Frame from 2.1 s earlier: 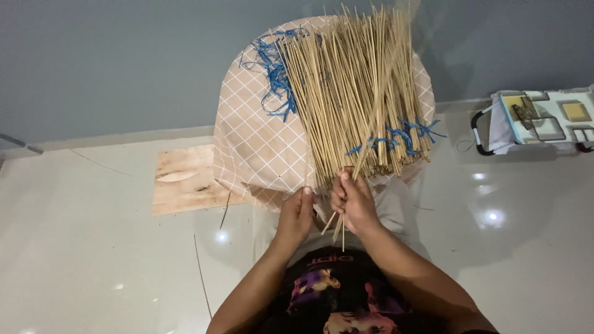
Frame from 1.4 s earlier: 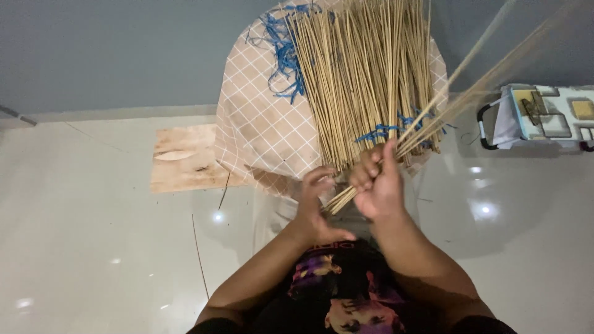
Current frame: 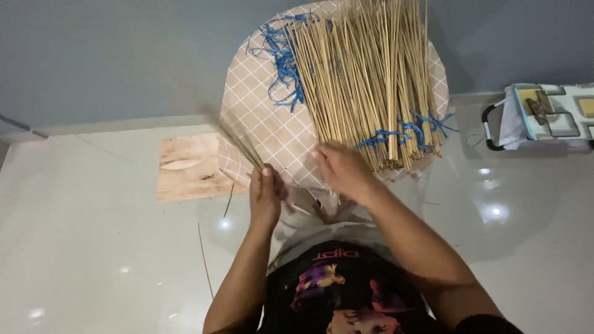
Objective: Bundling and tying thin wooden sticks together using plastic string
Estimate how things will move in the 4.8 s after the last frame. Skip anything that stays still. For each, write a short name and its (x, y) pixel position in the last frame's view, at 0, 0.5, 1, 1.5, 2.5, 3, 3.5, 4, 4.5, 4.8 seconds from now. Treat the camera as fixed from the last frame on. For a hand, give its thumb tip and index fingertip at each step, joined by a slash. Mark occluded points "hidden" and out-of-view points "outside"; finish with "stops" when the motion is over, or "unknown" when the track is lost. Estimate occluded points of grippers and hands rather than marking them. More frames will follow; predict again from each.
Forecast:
bundle of thin wooden sticks: (249, 153) (245, 114) (265, 108) (319, 100) (327, 110) (306, 115) (286, 125) (349, 132) (334, 72) (295, 91)
left hand: (264, 169)/(277, 174) (273, 176)/(280, 187) (286, 172)/(289, 181) (337, 181)/(326, 179) (331, 178)/(332, 184) (336, 182)/(328, 185) (318, 174)/(323, 175) (343, 194)/(336, 214) (294, 182)/(287, 177) (304, 181)/(296, 160)
right hand: (316, 153)/(318, 158) (326, 140)/(333, 140) (362, 115)/(355, 118) (336, 144)/(336, 140) (338, 150)/(336, 150) (330, 158)/(334, 154) (332, 153)/(333, 150) (329, 152)/(332, 176) (310, 106)/(314, 131) (283, 137)/(288, 159)

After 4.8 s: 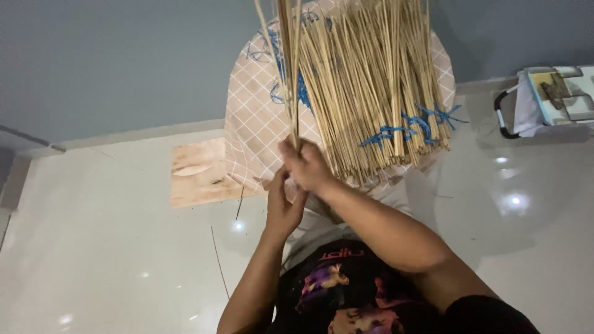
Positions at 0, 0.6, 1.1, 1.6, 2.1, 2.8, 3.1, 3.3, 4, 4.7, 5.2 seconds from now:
bundle of thin wooden sticks: (291, 97) (259, 106) (266, 101) (323, 99) (293, 115) (315, 98) (257, 73) (270, 73) (270, 72) (214, 102) (274, 90)
left hand: (306, 187)/(297, 165) (303, 176)/(300, 193) (301, 177)/(299, 193) (339, 187)/(326, 191) (320, 185)/(327, 181) (313, 181)/(320, 187) (293, 139)/(296, 155) (299, 140)/(300, 158) (299, 142)/(297, 162) (297, 145)/(311, 156) (292, 140)/(292, 163)
right hand: (281, 144)/(288, 165) (329, 143)/(336, 147) (339, 142)/(340, 144) (328, 175)/(329, 175) (338, 165)/(332, 163) (325, 160)/(322, 168) (340, 144)/(344, 145) (339, 140)/(343, 145) (357, 142)/(354, 134) (312, 175)/(310, 172) (342, 151)/(341, 149)

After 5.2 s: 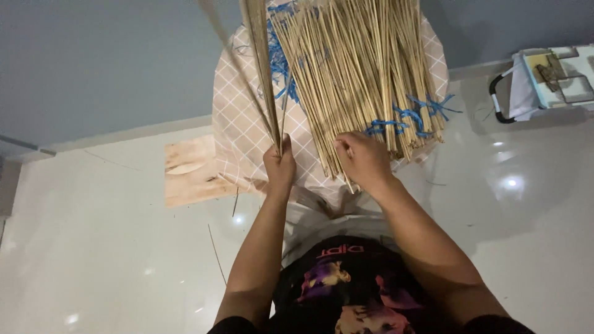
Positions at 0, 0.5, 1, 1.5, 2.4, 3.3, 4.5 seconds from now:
bundle of thin wooden sticks: (265, 83) (246, 93) (250, 87) (260, 85) (290, 99) (403, 73) (305, 83)
left hand: (286, 134)/(287, 159) (284, 137)/(286, 161) (287, 136)/(288, 159) (288, 135)/(288, 159) (330, 168)/(334, 179) (314, 184)/(303, 167) (310, 180)/(320, 165)
right hand: (337, 145)/(336, 142) (335, 144)/(339, 148) (356, 150)/(352, 155) (406, 175)/(401, 176) (323, 185)/(323, 192) (377, 88)/(361, 121) (305, 168)/(299, 169)

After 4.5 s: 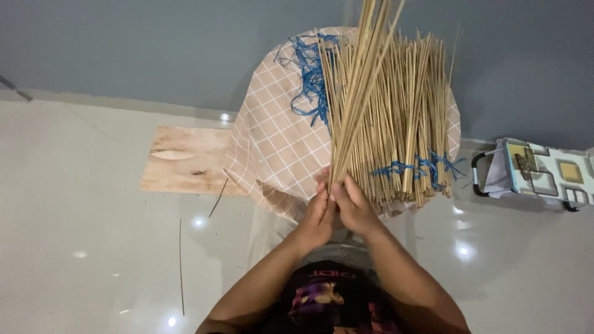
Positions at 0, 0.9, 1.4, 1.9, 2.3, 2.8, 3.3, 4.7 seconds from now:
bundle of thin wooden sticks: (355, 107) (226, 128) (212, 142) (213, 143) (247, 223) (255, 229) (252, 221) (318, 240)
blue plastic string: hidden hidden hidden hidden hidden hidden (328, 58) (381, 231)
left hand: (334, 196)/(345, 185) (300, 169)/(302, 194) (299, 174)/(298, 199) (305, 199)/(304, 217) (332, 216)/(331, 202) (291, 192)/(288, 212) (284, 186)/(284, 207) (376, 246)/(368, 246)
right hand: (332, 184)/(322, 183) (333, 220)/(332, 221) (327, 225)/(330, 233) (326, 230)/(325, 245) (333, 226)/(336, 225) (327, 120)/(318, 114) (334, 70)/(331, 69) (419, 221)/(402, 222)

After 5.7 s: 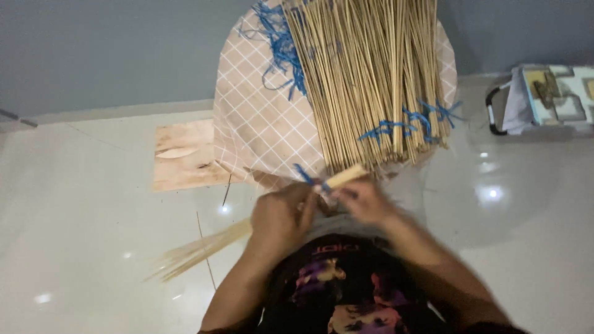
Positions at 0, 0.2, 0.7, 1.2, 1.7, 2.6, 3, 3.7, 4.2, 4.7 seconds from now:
bundle of thin wooden sticks: (265, 221) (263, 217) (284, 118) (338, 118) (331, 115) (330, 126) (332, 128) (338, 127) stops
blue plastic string: (314, 181) (322, 183) (358, 198) (371, 182) (353, 175) (350, 181) stops
left hand: (318, 195)/(317, 200) (321, 199)/(319, 209) (352, 198)/(362, 195) (361, 191)/(368, 177) (347, 180)/(347, 173) (345, 184)/(346, 182) (343, 185)/(342, 176) (348, 191)/(351, 182) (344, 184)/(348, 180) (342, 184)/(344, 181)
right hand: (333, 194)/(331, 195) (336, 205)/(336, 207) (356, 206)/(354, 210) (373, 187)/(361, 190) (356, 189)/(355, 177) (353, 179)/(347, 184) (353, 188)/(348, 182) (356, 190)/(352, 181) (355, 182)/(353, 178) (362, 185)/(352, 183)

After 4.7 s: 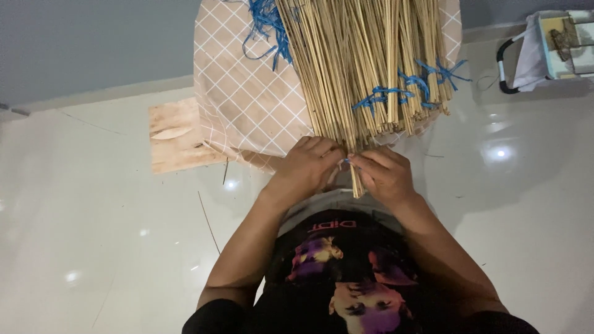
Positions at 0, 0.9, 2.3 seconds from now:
bundle of thin wooden sticks: (334, 97) (342, 91) (357, 41)
blue plastic string: (347, 161) (356, 153) hidden
left hand: (339, 160)/(340, 157) (328, 142)/(333, 144) (268, 142)/(267, 144)
right hand: (361, 159)/(350, 158) (390, 146)/(384, 153) (316, 121)/(319, 114)

